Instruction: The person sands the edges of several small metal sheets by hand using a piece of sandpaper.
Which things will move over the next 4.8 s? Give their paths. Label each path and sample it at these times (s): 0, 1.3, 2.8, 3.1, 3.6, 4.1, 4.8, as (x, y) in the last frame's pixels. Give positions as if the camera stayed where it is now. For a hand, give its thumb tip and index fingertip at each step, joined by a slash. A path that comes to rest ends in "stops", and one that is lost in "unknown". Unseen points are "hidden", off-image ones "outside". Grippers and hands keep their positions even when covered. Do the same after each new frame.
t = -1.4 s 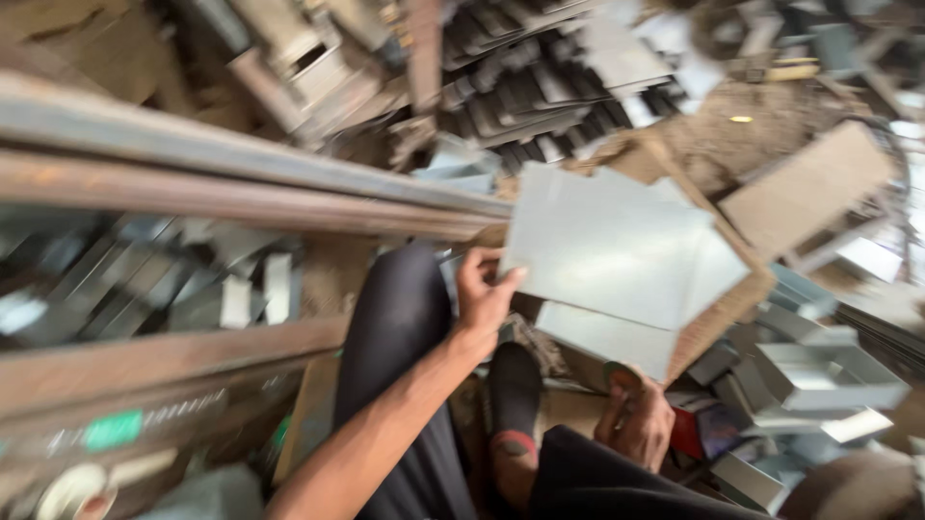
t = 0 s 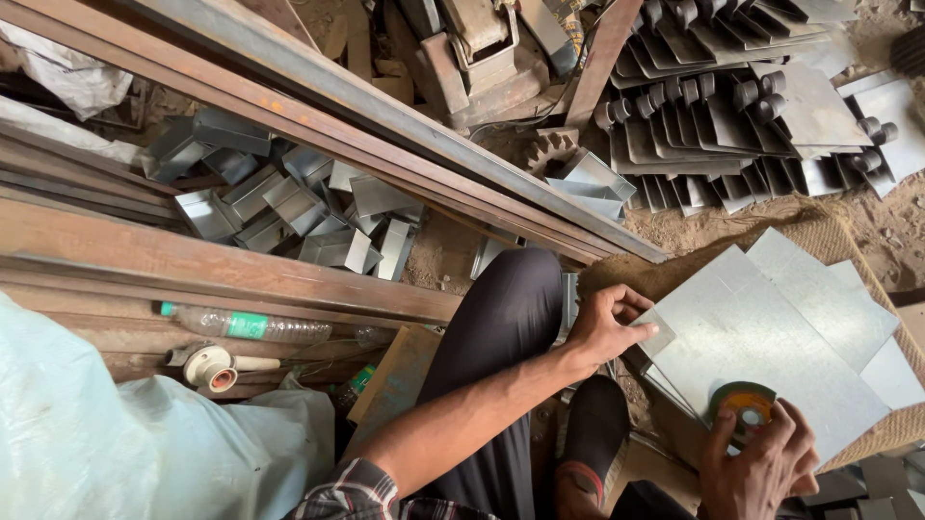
large galvanized metal sheet: (759, 364) (793, 374) (777, 371) stops
left hand: (655, 330)/(648, 309) (671, 320)/(658, 325) (660, 309)/(648, 317) stops
right hand: (725, 414)/(767, 416) (642, 364)/(671, 329) (630, 354)/(662, 318) (632, 351)/(661, 318) (628, 346)/(662, 318) (638, 357)/(664, 317) (634, 356)/(663, 320)

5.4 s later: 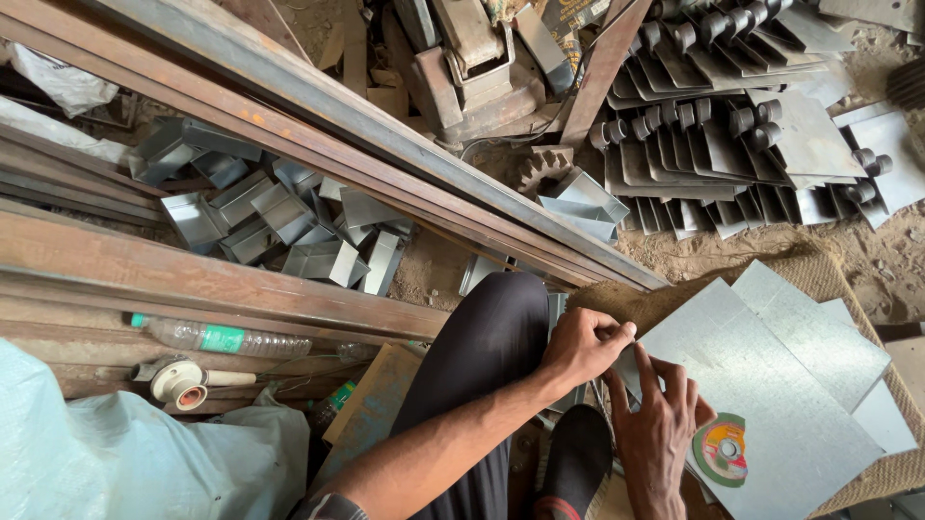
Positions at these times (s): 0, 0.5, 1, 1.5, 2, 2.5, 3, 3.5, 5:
left hand: (635, 332)/(623, 342) (633, 331)/(620, 341) (636, 332)/(623, 343) (637, 332)/(626, 342) (633, 335)/(625, 343) (630, 345)/(627, 348) (632, 373)/(632, 350) stops

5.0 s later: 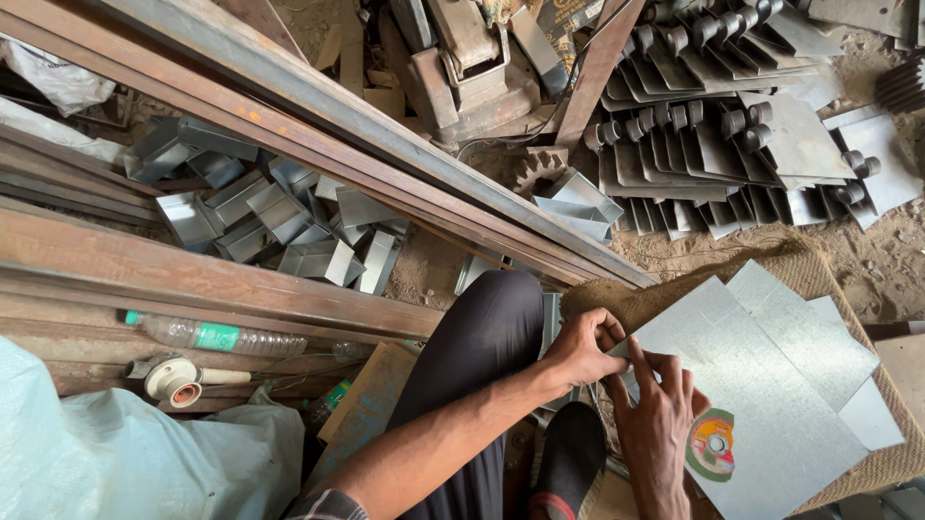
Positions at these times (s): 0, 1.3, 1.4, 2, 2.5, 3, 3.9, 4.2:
large galvanized metal sheet: (736, 399) (738, 397) (737, 399) (741, 396) (742, 400) (733, 372) (736, 384) (741, 390)
broken green and orange abrasive disc: (711, 445) (711, 445) (711, 445) (711, 445) (711, 445) (715, 423) (669, 356) (670, 356)
left hand: (628, 365)/(622, 341) (629, 370)/(620, 344) (633, 373)/(621, 346) (634, 370)/(631, 347) (637, 370)/(631, 349) (634, 353)/(627, 345) (631, 360)/(621, 353) (636, 370)/(622, 362)
right hand: (611, 382)/(634, 339) (610, 379)/(634, 340) (610, 378)/(635, 339) (612, 380)/(637, 343) (616, 386)/(642, 344) (706, 434)/(750, 411) (663, 367)/(665, 348) (674, 367)/(670, 350)

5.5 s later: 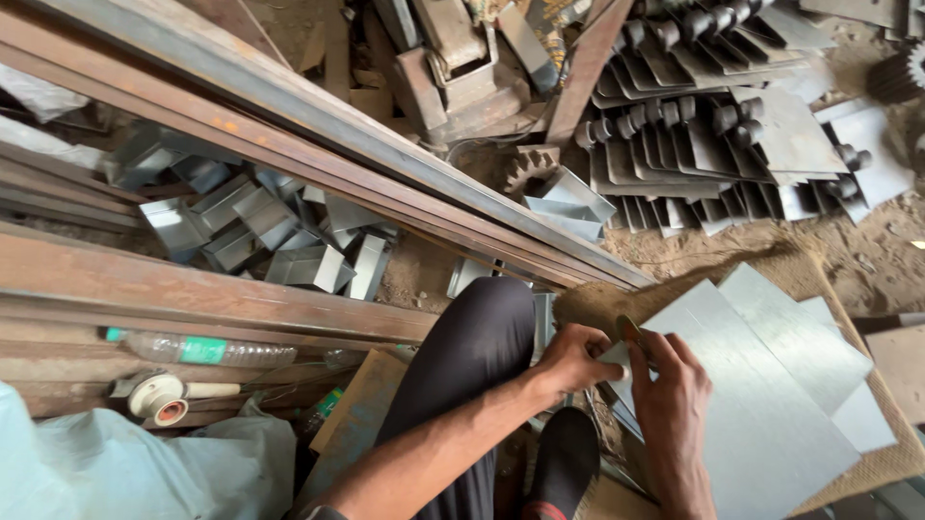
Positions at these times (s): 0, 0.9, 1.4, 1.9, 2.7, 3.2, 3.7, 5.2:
large galvanized metal sheet: (728, 402) (725, 389) (728, 400) (716, 382) (710, 378) (726, 378) (730, 382) (702, 325)
small square metal piece: (614, 360) (617, 352) (620, 362) (612, 348) (601, 343) (614, 335) (614, 340) (612, 306)
broken green and orange abrasive disc: (633, 338) (641, 339) (644, 352) (648, 350) (617, 323) (630, 312) (630, 315) (695, 448)
left hand: (620, 377)/(616, 364) (626, 366)/(622, 359) (621, 376)/(616, 369) (614, 360)/(608, 355) (606, 354)/(604, 347) (618, 349)/(615, 341) (625, 354)/(617, 347) (617, 307)/(609, 282)
right hand: (636, 345)/(635, 331) (648, 349)/(648, 334) (644, 351)/(642, 339) (641, 362)/(640, 349) (627, 339)/(628, 326) (634, 334)/(632, 323) (636, 332)/(640, 322) (703, 445)/(742, 424)

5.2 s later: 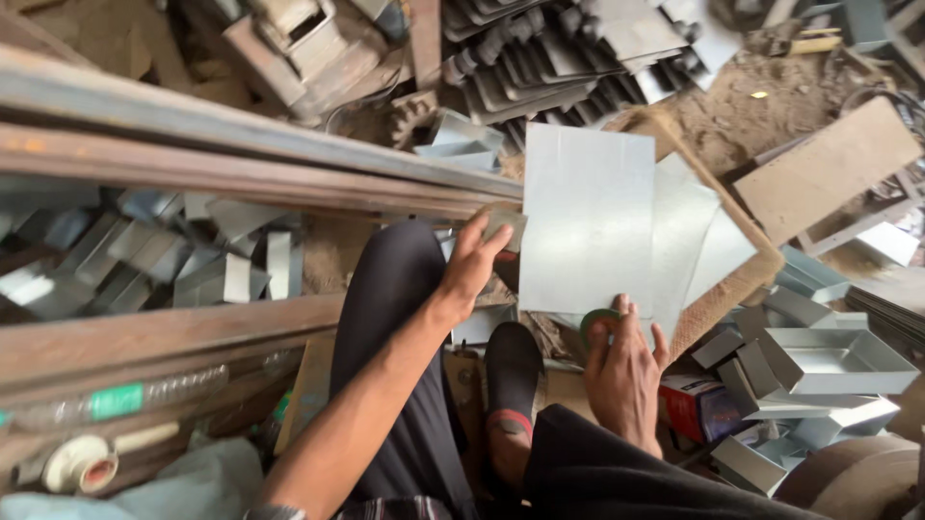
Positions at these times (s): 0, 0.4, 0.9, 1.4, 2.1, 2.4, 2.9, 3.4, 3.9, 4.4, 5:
large galvanized metal sheet: (587, 221) (585, 238) (581, 241) (580, 239) (586, 229) (588, 231) (602, 226) stops
small square metal piece: (504, 230) (510, 236) (521, 251) (516, 237) (520, 239) (518, 240) (508, 245) (497, 250) (509, 260) (519, 267) (520, 269)
broken green and orange abrasive disc: (600, 329) (603, 354) (638, 351) (633, 359) (623, 369) (604, 344) (608, 289) (568, 280) (577, 285) stops
left hand: (507, 228)/(498, 208) (511, 235)/(523, 227) (522, 249)/(537, 246) (518, 241)/(530, 244) (520, 239)/(533, 219) (521, 241)/(536, 222) (513, 250)/(512, 248) (504, 258)/(501, 256) (513, 260)/(505, 256) (519, 270)/(519, 269) (517, 269)/(519, 271)
right hand: (606, 324)/(633, 295) (561, 353)/(642, 307) (609, 344)/(667, 313) (602, 343)/(661, 323) (596, 360)/(656, 336) (581, 331)/(628, 312) (589, 295)/(630, 270) (576, 299)/(596, 275) (563, 311)/(595, 284) stops

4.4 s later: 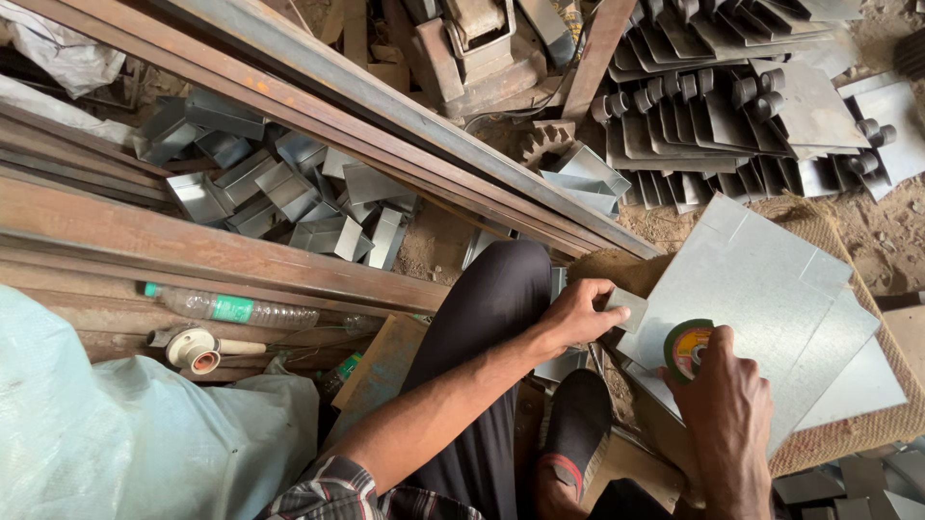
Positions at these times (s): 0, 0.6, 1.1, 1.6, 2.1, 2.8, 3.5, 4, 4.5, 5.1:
small square metal piece: (626, 309) (626, 311) (626, 310) (636, 321) (507, 326) (363, 332) (376, 316) (349, 257) (305, 163) (632, 292)
broken green and orange abrasive disc: (691, 348) (687, 344) (689, 344) (688, 343) (691, 345) (678, 308) (798, 59) hidden hidden (730, 399)
left hand: (625, 312)/(625, 310) (624, 310)/(624, 312) (625, 312)/(626, 311) (630, 318)/(630, 321) (386, 264)/(387, 266) (377, 317)/(356, 325) (384, 297)/(367, 310) (355, 260)/(347, 271) (290, 127)/(306, 146) (657, 325)/(634, 277)
right hand: (664, 370)/(709, 349) (661, 365)/(706, 347) (665, 366)/(707, 350) (662, 367)/(705, 352) (665, 368)/(710, 354) (646, 333)/(689, 302) (760, 195)/(824, 156) (767, 181)/(834, 132) (797, 203)/(903, 154) (674, 387)/(743, 399)

